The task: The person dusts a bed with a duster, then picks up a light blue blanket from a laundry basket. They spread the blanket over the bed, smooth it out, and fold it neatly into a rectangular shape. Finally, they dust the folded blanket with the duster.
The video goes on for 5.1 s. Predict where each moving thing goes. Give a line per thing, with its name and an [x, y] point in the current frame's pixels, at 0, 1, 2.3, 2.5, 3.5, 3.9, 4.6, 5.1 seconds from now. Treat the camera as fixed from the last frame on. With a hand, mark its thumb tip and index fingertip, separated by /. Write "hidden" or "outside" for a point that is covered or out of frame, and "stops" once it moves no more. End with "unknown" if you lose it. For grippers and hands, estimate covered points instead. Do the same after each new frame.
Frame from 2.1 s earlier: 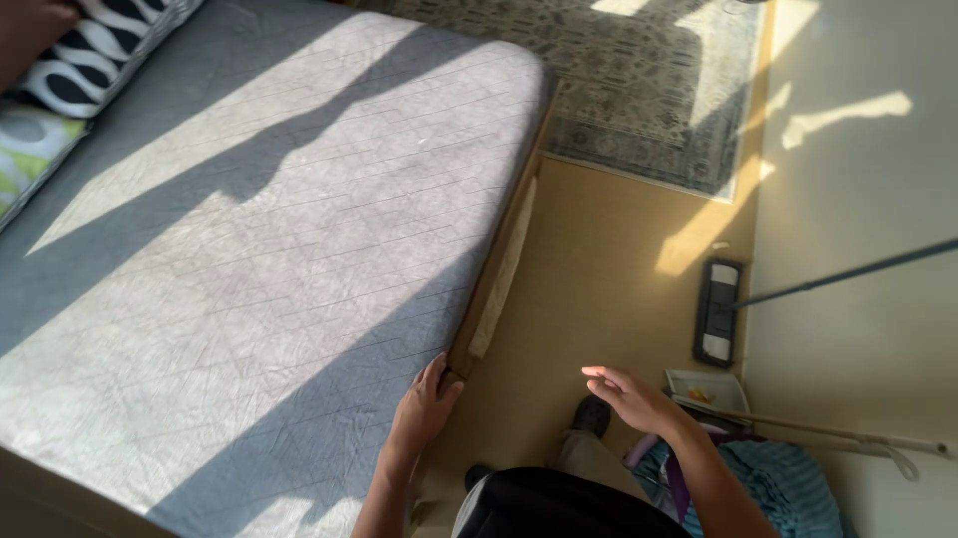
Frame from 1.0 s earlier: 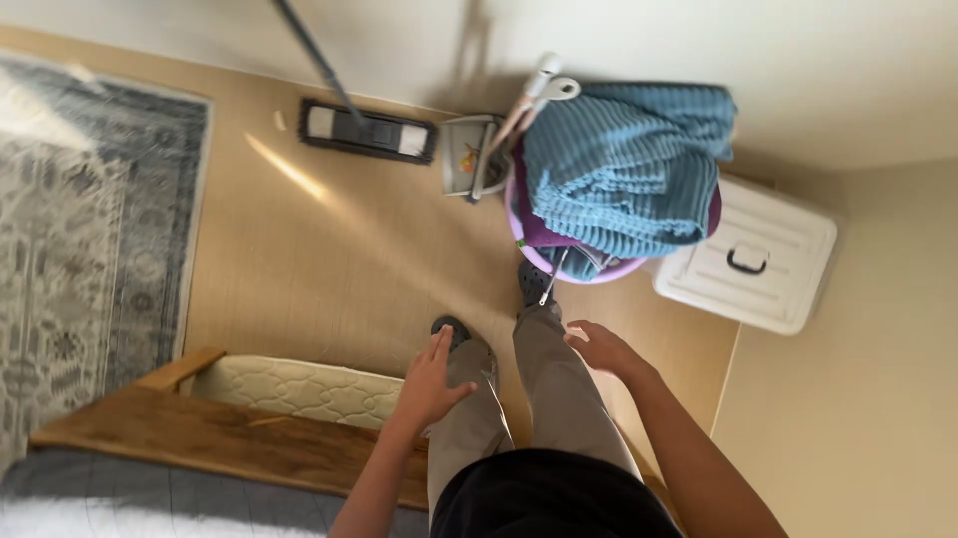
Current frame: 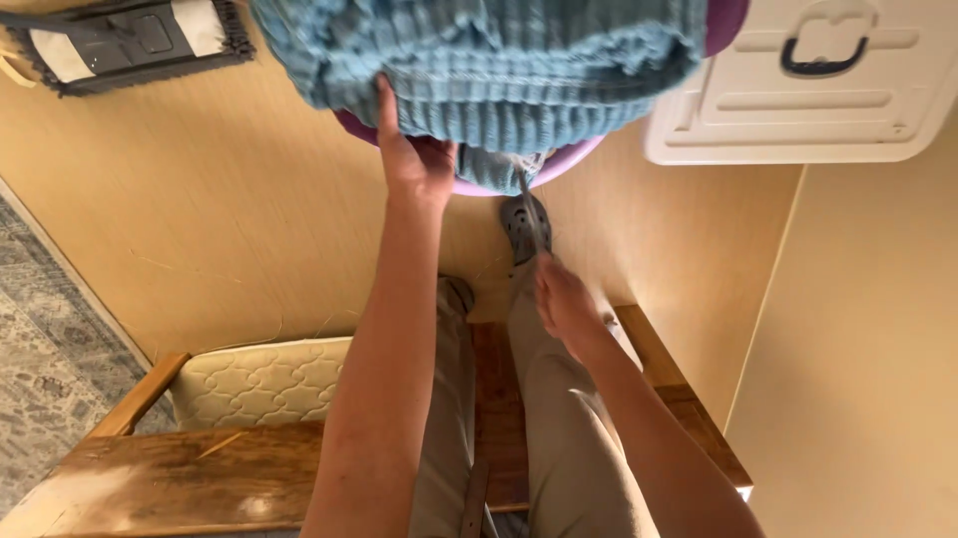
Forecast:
white fluffy duster: [531, 217] [262, 500] outside outside outside outside outside outside
left hand: [381, 87]/[413, 76] outside outside outside outside outside outside outside
right hand: [548, 261]/[547, 294] outside/[397, 530] outside outside outside outside outside outside

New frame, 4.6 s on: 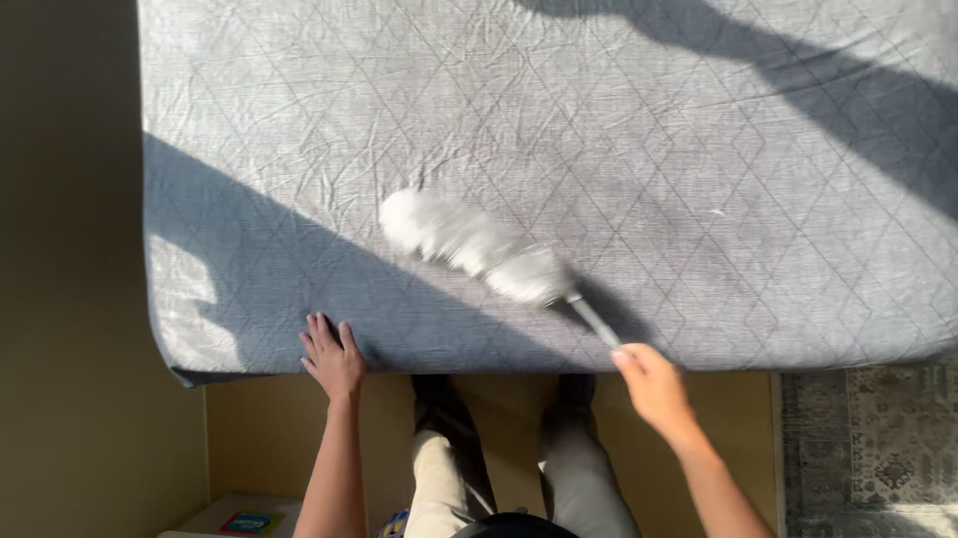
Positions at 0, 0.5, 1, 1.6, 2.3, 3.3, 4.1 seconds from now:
white fluffy duster: [497, 260] [348, 167] [462, 436] [499, 268] [479, 211] [434, 11] outside
left hand: [345, 321]/[317, 312] [170, 356]/[145, 352] [366, 334]/[335, 313] [356, 374]/[332, 335] [175, 352]/[168, 335] [230, 102]/[198, 80] [226, 90]/[186, 72]
right hand: [621, 354]/[617, 351] [403, 306]/[404, 291] [614, 518]/[612, 512] [485, 437]/[483, 420] [453, 376]/[457, 365] [393, 164]/[403, 149] outside

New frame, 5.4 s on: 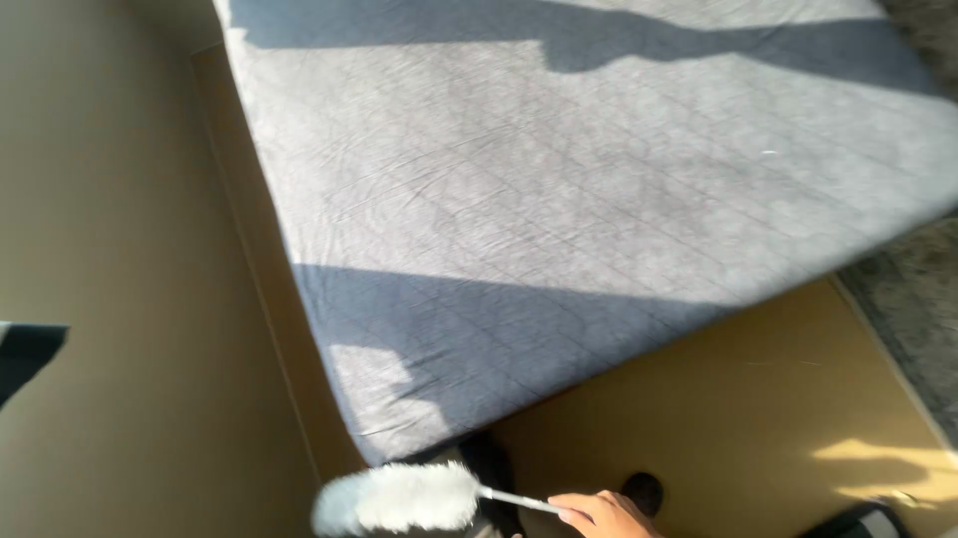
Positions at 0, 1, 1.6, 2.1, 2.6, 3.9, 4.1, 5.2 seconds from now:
white fluffy duster: [427, 498] [679, 303] [803, 230] [939, 185] outside outside outside outside
right hand: [565, 513]/[552, 508] [845, 350]/[837, 348] outside/[957, 222] outside outside outside outside outside

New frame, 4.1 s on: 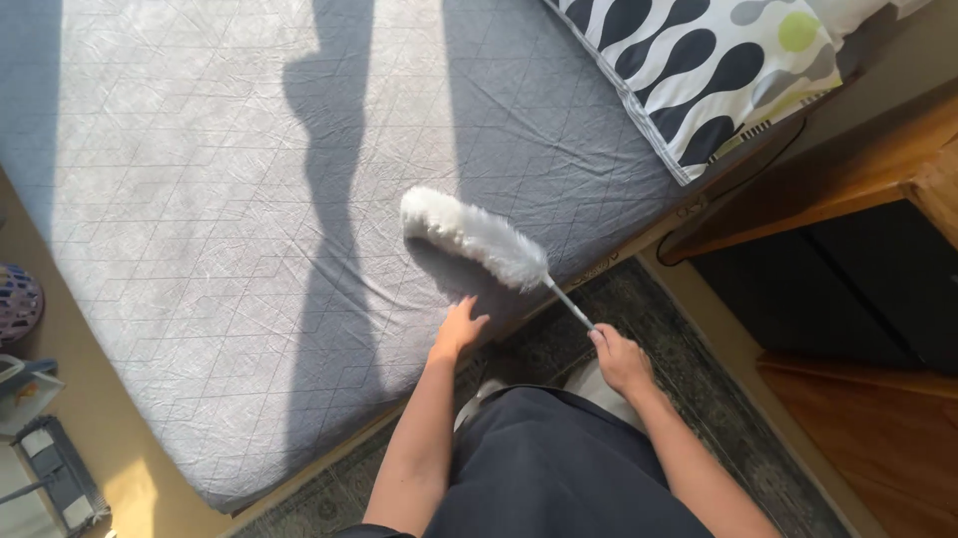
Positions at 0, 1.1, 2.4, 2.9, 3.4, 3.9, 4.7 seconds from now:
white fluffy duster: [491, 250] [557, 138] [551, 102] [367, 347] [208, 349] [333, 229] [186, 227]
left hand: [486, 323]/[473, 298] [523, 361]/[492, 369] [414, 472]/[396, 462] [346, 441]/[325, 440] [232, 489]/[211, 493] [249, 353]/[215, 344] [271, 419]/[250, 420]
right hand: [594, 334]/[596, 330] [628, 222]/[630, 229] [553, 210]/[550, 209] [471, 277]/[465, 272] [326, 387]/[335, 384] [434, 285]/[442, 280] [314, 232]/[310, 233]

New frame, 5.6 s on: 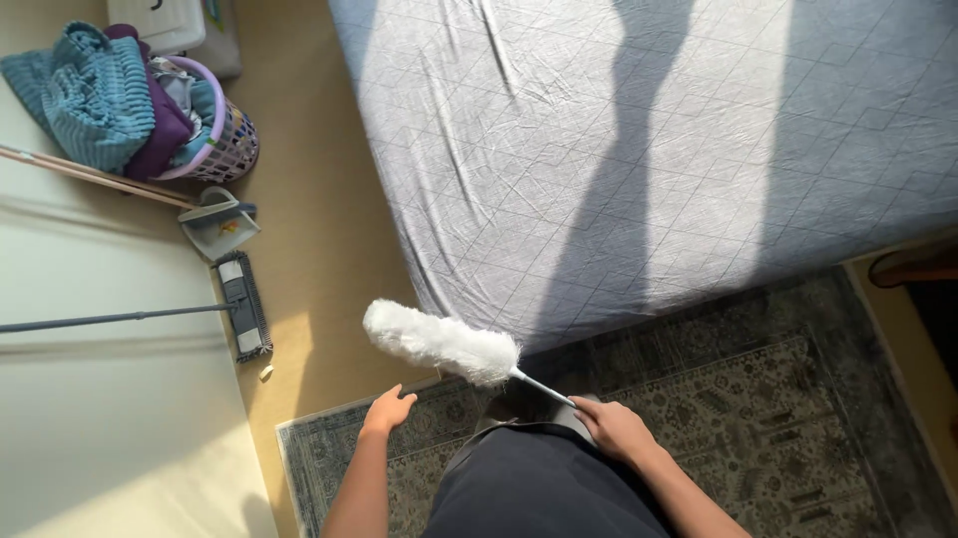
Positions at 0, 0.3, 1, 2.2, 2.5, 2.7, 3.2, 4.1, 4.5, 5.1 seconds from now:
white fluffy duster: [461, 351] [496, 241] [454, 275] [238, 51] outside [493, 84] outside [225, 10] [448, 132] outside
left hand: [414, 396]/[397, 384] [410, 434]/[401, 424] [245, 490]/[252, 487] [203, 175]/[217, 177] [226, 74]/[237, 63] outside outside outside outside outside
right hand: [577, 412]/[572, 398] [578, 356]/[576, 331] [462, 407]/[467, 386] [301, 57]/[300, 48] [341, 77]/[348, 80] [358, 74]/[367, 80] outside [214, 39]/[225, 45] [321, 71]/[330, 78] outside

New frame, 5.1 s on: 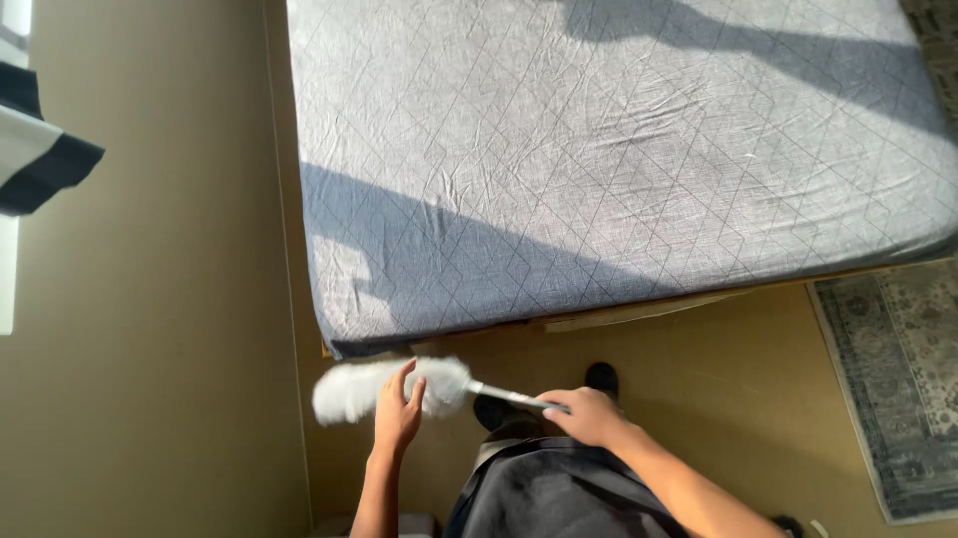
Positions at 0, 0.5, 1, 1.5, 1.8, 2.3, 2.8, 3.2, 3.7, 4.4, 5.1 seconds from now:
white fluffy duster: [419, 387] [454, 266] outside outside outside outside outside outside hidden hidden hidden
light blue ribbed blanket: outside outside outside outside outside outside outside outside outside [576, 52] [582, 101]
left hand: [424, 379]/[414, 360] [460, 378]/[454, 368] outside outside outside outside outside outside outside [433, 266]/[434, 267] [497, 146]/[514, 147]
right hand: [544, 412]/[535, 400] [509, 388]/[510, 373] [522, 489]/[512, 482] [524, 513]/[540, 512] [451, 524]/[463, 525] [462, 480]/[470, 465] [453, 534]/[457, 514] outside [478, 398]/[446, 401] [731, 189]/[717, 172] [739, 214]/[752, 215]

